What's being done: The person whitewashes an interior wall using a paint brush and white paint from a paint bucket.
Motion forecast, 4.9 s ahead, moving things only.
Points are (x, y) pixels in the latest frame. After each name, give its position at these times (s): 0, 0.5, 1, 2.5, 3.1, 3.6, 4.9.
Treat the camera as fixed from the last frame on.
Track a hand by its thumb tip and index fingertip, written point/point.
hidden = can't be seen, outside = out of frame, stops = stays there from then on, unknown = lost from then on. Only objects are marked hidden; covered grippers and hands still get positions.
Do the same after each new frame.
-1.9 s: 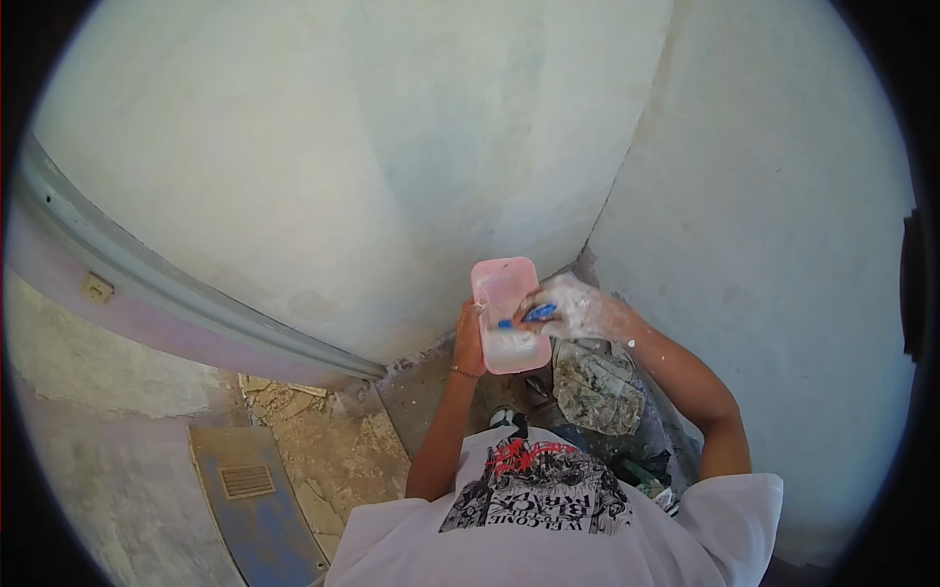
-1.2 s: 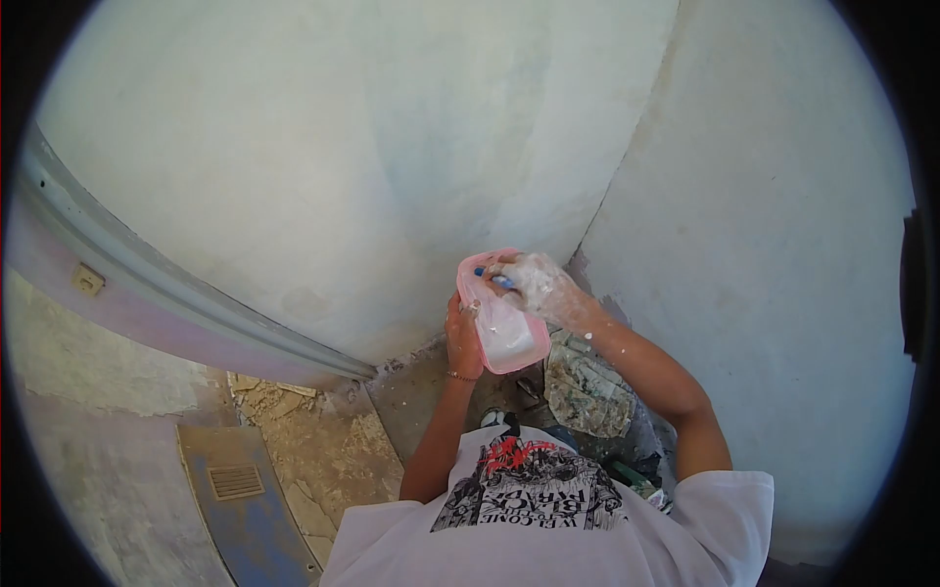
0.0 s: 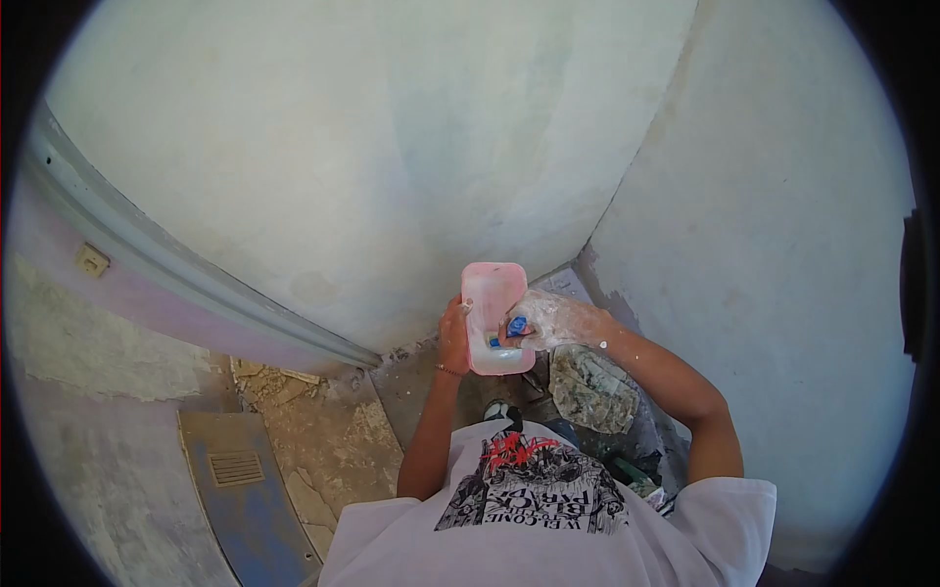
pink plastic paint container: (496, 318) (501, 325) (503, 326) (501, 344) (502, 348) (498, 336) (494, 335)
blue-handled paint brush: (505, 336) (515, 344) (493, 367) (495, 378) (508, 388) (498, 381) (499, 335)
left hand: (465, 303)/(474, 291) (469, 306)/(485, 293) (473, 308)/(485, 296) (476, 319)/(490, 311) (484, 319)/(496, 318) (474, 313)/(490, 309) (466, 310)/(484, 306)
right hand: (515, 346)/(514, 340) (524, 349)/(514, 347) (509, 379)/(493, 369) (517, 384)/(494, 381) (524, 385)/(505, 391) (517, 387)/(492, 383) (515, 341)/(498, 338)

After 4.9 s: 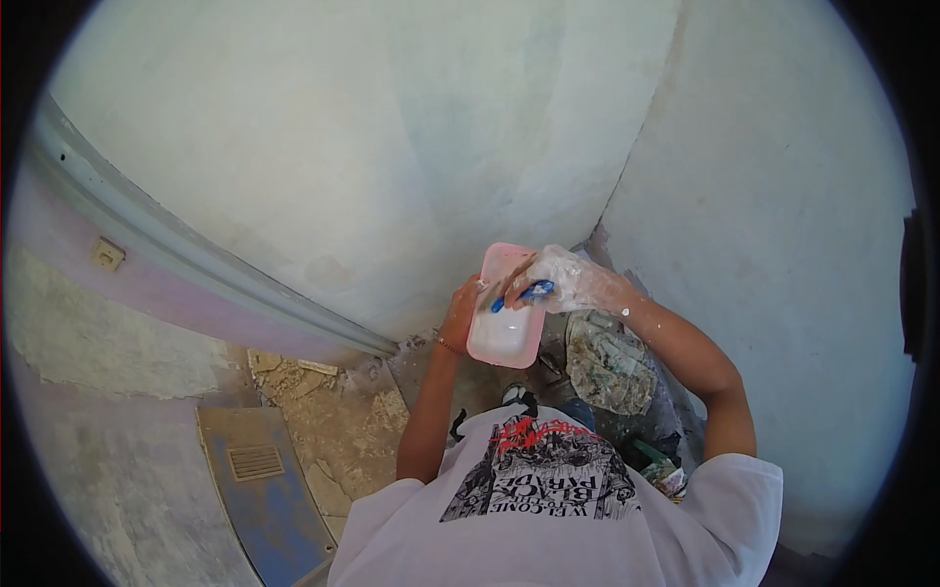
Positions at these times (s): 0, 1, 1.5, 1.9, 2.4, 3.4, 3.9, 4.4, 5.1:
pink plastic paint container: (508, 305) (504, 289) (502, 287) (501, 288) (503, 287) (510, 287) (515, 294) (505, 295) (505, 311)
blue-handled paint brush: (513, 299) (509, 256) (501, 265) (512, 295) (520, 318) (519, 318) (510, 318) (520, 295) (497, 345)
left hand: (479, 281)/(498, 277) (471, 276)/(484, 264) (469, 276)/(479, 265) (466, 274)/(477, 269) (469, 272)/(487, 267) (477, 273)/(487, 262) (484, 279)/(493, 268) (472, 279)/(486, 268) (482, 286)/(493, 281)
right hand: (529, 305)/(512, 302) (521, 269)/(510, 265) (512, 276)/(504, 271) (523, 302)/(516, 299) (532, 321)/(522, 318) (534, 321)/(522, 317) (520, 326)/(514, 319) (529, 296)/(518, 291) (507, 354)/(496, 348)

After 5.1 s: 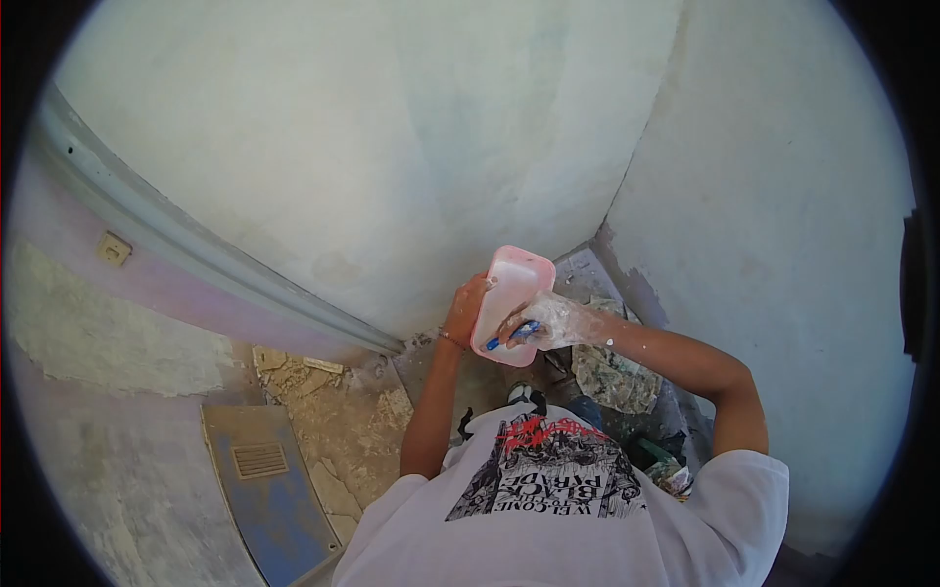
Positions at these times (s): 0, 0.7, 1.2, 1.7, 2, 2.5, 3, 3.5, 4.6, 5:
pink plastic paint container: (513, 305) (512, 291) (517, 294) (517, 289) (520, 287) (520, 287) (511, 285) (497, 278) stops
blue-handled paint brush: (505, 338) (517, 321) (531, 307) (528, 326) (523, 284) (521, 253) (519, 282) (510, 312) (501, 271) (504, 276)
left hand: (490, 280)/(501, 275) (483, 274)/(499, 272) (489, 275)/(506, 272) (488, 274)/(505, 268) (486, 274)/(502, 265) (487, 273)/(497, 258) (477, 275)/(482, 262) (465, 274)/(471, 259) (468, 278)/(466, 258) (464, 282)/(464, 264)
right hand: (515, 346)/(504, 340) (531, 332)/(516, 323) (549, 313)/(533, 311) (545, 323)/(528, 325) (539, 288)/(519, 285) (535, 255)/(519, 253) (533, 295)/(522, 290) (529, 314)/(513, 316) (511, 277)/(504, 270) (517, 289)/(507, 282)

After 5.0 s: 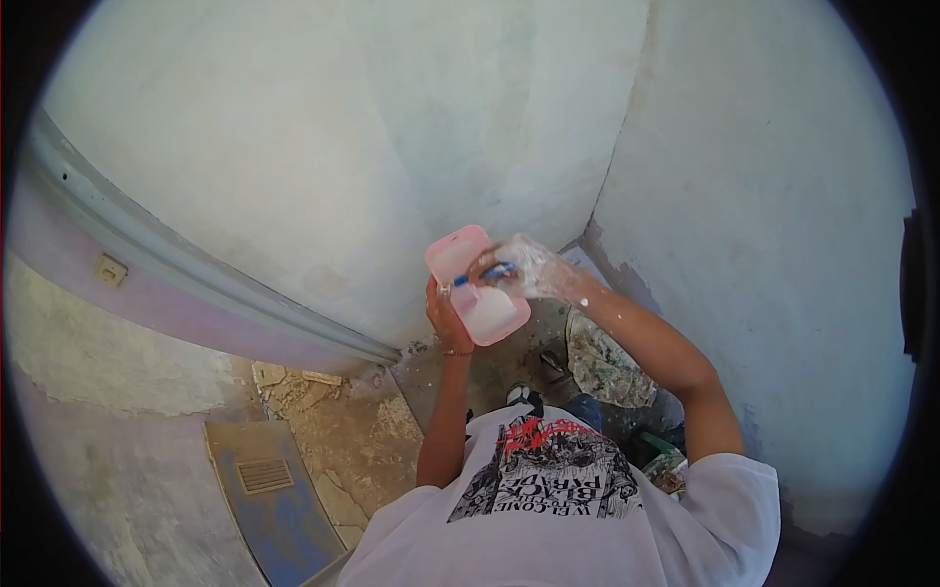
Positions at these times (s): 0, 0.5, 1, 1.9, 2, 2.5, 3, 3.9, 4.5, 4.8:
pink plastic paint container: (477, 285) (471, 287) (498, 286) (507, 306) stops
blue-handled paint brush: (476, 276) (492, 302) (509, 302) (490, 335) (486, 323) (509, 332) (499, 311) (508, 309) (498, 321) (498, 302)
left hand: (441, 285)/(441, 268) (438, 284)/(441, 273) (463, 271)/(476, 263) (478, 276)/(496, 281) (474, 279)/(488, 285) (491, 286)/(495, 286) (479, 281)/(491, 287) (479, 287)/(491, 286) (476, 287)/(489, 286) (469, 288)/(483, 285)
right hand: (489, 288)/(478, 282) (501, 308)/(495, 304) (509, 309)/(504, 305) (503, 336)/(492, 337) (498, 326)/(489, 324) (527, 327)/(513, 333) (511, 322)/(501, 315) (509, 315)/(506, 310) (497, 324)/(498, 316) (494, 307)/(497, 303)

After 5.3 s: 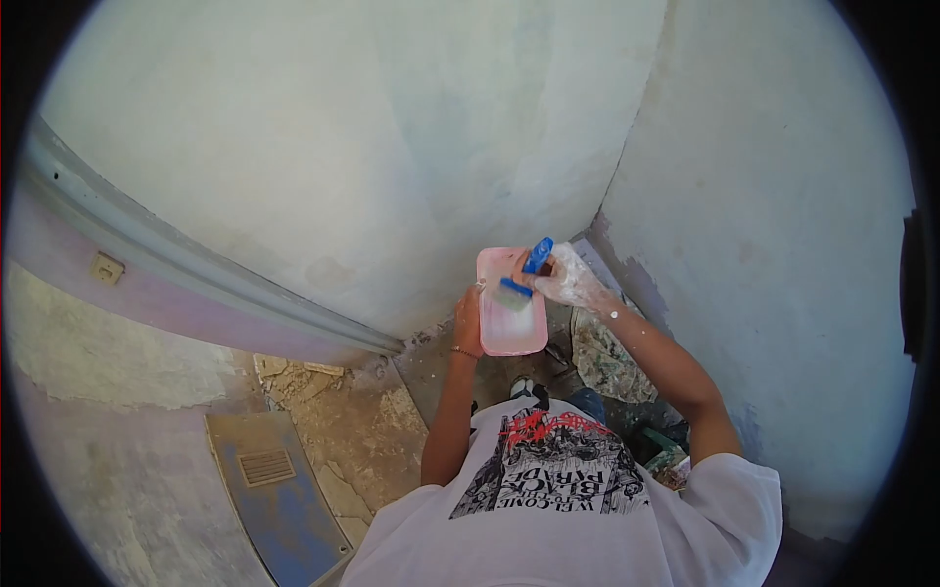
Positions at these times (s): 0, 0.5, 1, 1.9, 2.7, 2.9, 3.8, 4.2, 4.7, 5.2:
pink plastic paint container: (511, 301) (518, 309) (514, 315) (521, 302) (515, 303) (510, 301) (526, 291) (540, 304) (542, 310) (527, 318)
blue-handled paint brush: (523, 277) (526, 292) (527, 327) (525, 291) (521, 289) (533, 263) (563, 251) (573, 272) (580, 267) (595, 263)
left hand: (476, 285)/(492, 285) (487, 290)/(497, 287) (485, 291)/(499, 298) (489, 293)/(496, 288) (485, 294)/(481, 287) (479, 292)/(479, 283) (511, 289)/(471, 274) (521, 305)/(482, 286) (517, 313)/(484, 296) (502, 320)/(476, 303)
right hand: (522, 279)/(521, 276) (529, 298)/(527, 295) (528, 334)/(524, 327) (527, 294)/(523, 286) (514, 291)/(519, 288) (530, 255)/(530, 256) (564, 253)/(564, 251) (575, 278)/(577, 272) (576, 270)/(578, 265) (595, 254)/(591, 254)

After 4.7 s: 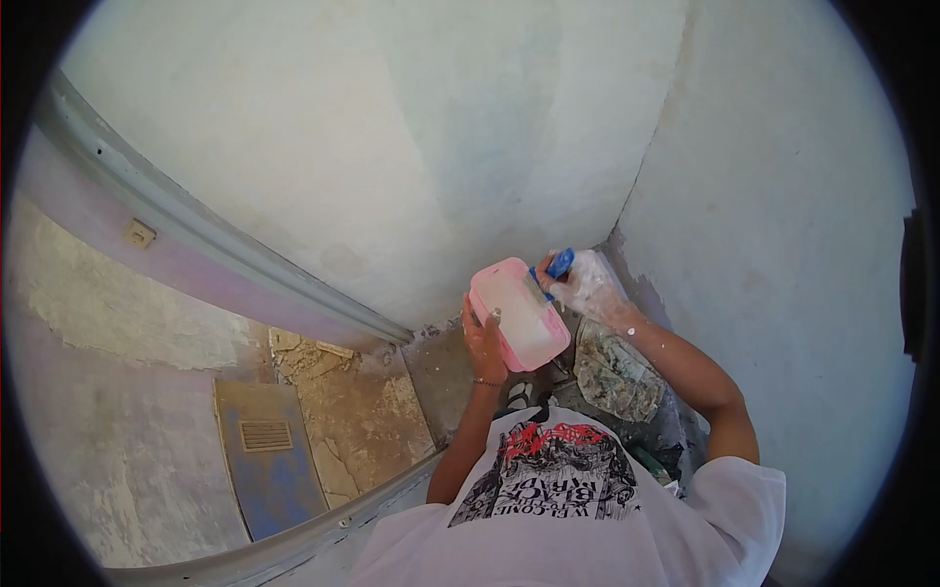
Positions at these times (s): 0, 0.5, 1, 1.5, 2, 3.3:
pink plastic paint container: (519, 314) (503, 320) (434, 325) (369, 285) (324, 328) hidden
blue-handled paint brush: (548, 277) (565, 275) (585, 285) (561, 194) (368, 113) hidden
left hand: (494, 314)/(467, 294) (478, 318)/(459, 300) (407, 325)/(406, 307) (339, 284)/(352, 273) (306, 338)/(301, 324) unknown
right hand: (543, 279)/(547, 275) (565, 267)/(563, 266) (594, 281)/(589, 279) (571, 196)/(568, 193) (381, 102)/(382, 100) unknown

